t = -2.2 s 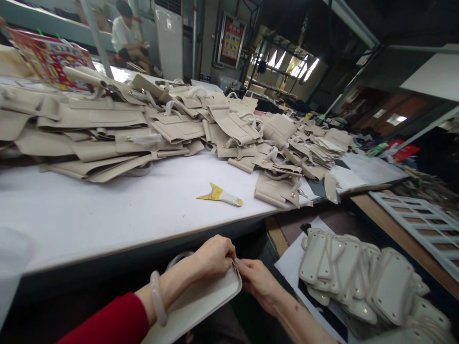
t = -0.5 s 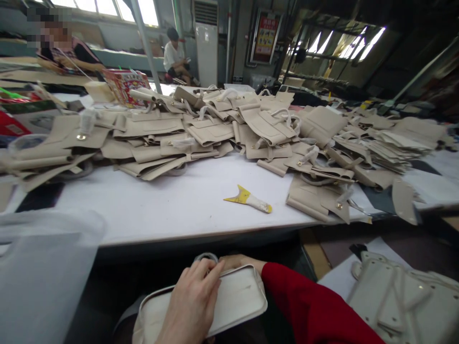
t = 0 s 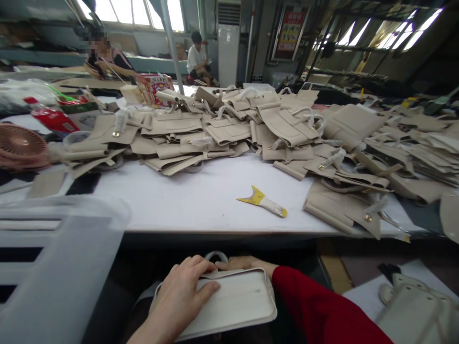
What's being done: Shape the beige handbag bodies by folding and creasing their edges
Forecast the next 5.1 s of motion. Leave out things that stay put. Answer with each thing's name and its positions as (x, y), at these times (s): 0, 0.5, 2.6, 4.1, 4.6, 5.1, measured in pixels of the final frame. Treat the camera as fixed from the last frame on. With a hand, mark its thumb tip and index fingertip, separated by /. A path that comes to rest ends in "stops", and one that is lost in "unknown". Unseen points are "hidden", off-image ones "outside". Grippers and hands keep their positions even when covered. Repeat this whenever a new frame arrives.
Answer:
beige handbag body: (214, 304) (216, 302) (212, 305) (186, 319) (202, 314) (208, 311)
left hand: (214, 282)/(218, 275) (213, 283)/(215, 277) (239, 298)/(253, 273) outside (175, 263)/(175, 274) (175, 295)/(180, 293)
right hand: (215, 267)/(228, 275) (218, 251)/(229, 264) (219, 243)/(220, 260) (155, 286)/(153, 283) (171, 290)/(167, 278) (235, 278)/(223, 275)

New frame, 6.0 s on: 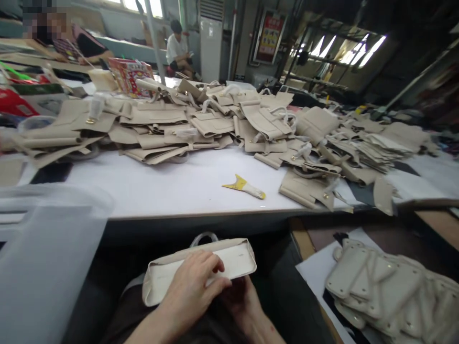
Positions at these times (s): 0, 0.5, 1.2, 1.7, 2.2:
left hand: (225, 278)/(221, 276) (233, 271)/(227, 281) (234, 271)/(230, 282) (228, 275)/(227, 279) (197, 285)/(200, 292)

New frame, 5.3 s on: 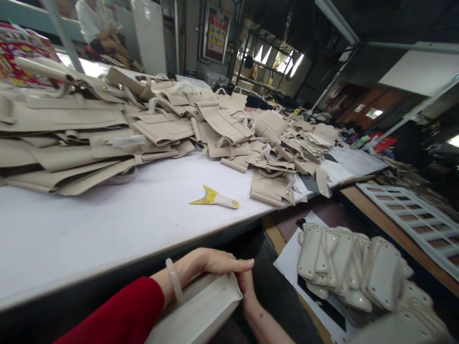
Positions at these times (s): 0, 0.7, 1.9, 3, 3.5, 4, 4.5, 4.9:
beige handbag body: (195, 312) (188, 327) (193, 316) (183, 336) (190, 333) (185, 339) (188, 335) (189, 331)
yellow forked scraper tool: (214, 199) (268, 243) (251, 329) (250, 285) (220, 260) (232, 258) (246, 256) (240, 253)
left hand: (253, 263)/(243, 296) (233, 306)/(247, 287) (243, 294)/(247, 278) (223, 266)/(224, 272) (225, 270)/(220, 289) (225, 275)/(217, 292) (229, 280)/(220, 253) (228, 278)/(225, 261)
right hand: (239, 250)/(236, 265) (264, 248)/(257, 242) (241, 302)/(240, 317) (243, 268)/(237, 286) (213, 254)/(209, 264) unknown

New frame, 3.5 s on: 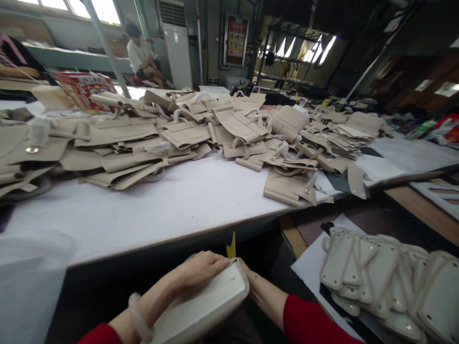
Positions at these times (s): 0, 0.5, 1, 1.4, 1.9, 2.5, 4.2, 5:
beige handbag body: (197, 308) (193, 312) (197, 310) (197, 307) (195, 308) (205, 307) (190, 302) (174, 315)
yellow forked scraper tool: (232, 254) (242, 253) (254, 253) (248, 249) (248, 250) (251, 252) (138, 285) (121, 291)
left hand: (230, 260)/(227, 277) (230, 264)/(224, 279) (234, 269)/(229, 246) (233, 268)/(233, 253) (232, 266)/(234, 259) (233, 266)/(228, 265) outside unknown

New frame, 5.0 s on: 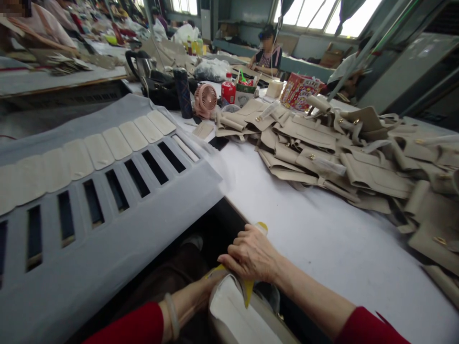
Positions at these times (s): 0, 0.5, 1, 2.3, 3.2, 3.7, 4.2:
yellow forked scraper tool: (245, 263) (274, 314) (267, 325) (244, 268) (234, 267) (222, 266) (237, 256)
right hand: (219, 259)/(238, 262) (246, 282)/(259, 301) (244, 291)/(255, 308) (220, 257)/(236, 264) (225, 255)/(231, 264) (218, 266)/(224, 269) (234, 238)/(236, 257)

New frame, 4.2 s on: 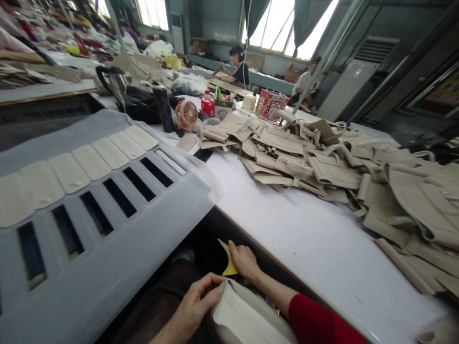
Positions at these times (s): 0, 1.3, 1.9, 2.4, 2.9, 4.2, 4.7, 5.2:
beige handbag body: (251, 317) (252, 319) (258, 326) (267, 343) outside stops
yellow forked scraper tool: (232, 260) (239, 269) (241, 275) (248, 292) (278, 298) outside outside outside
left hand: (223, 289)/(230, 284) (223, 288)/(225, 290) (221, 291)/(225, 271) (222, 299)/(230, 280) (233, 279)/(239, 279) unknown
right hand: (228, 244)/(231, 262) (215, 268)/(233, 267) (217, 268)/(234, 270) (223, 276)/(238, 284) (262, 266)/(271, 286) outside (212, 333)/(195, 325) (216, 330)/(193, 334)

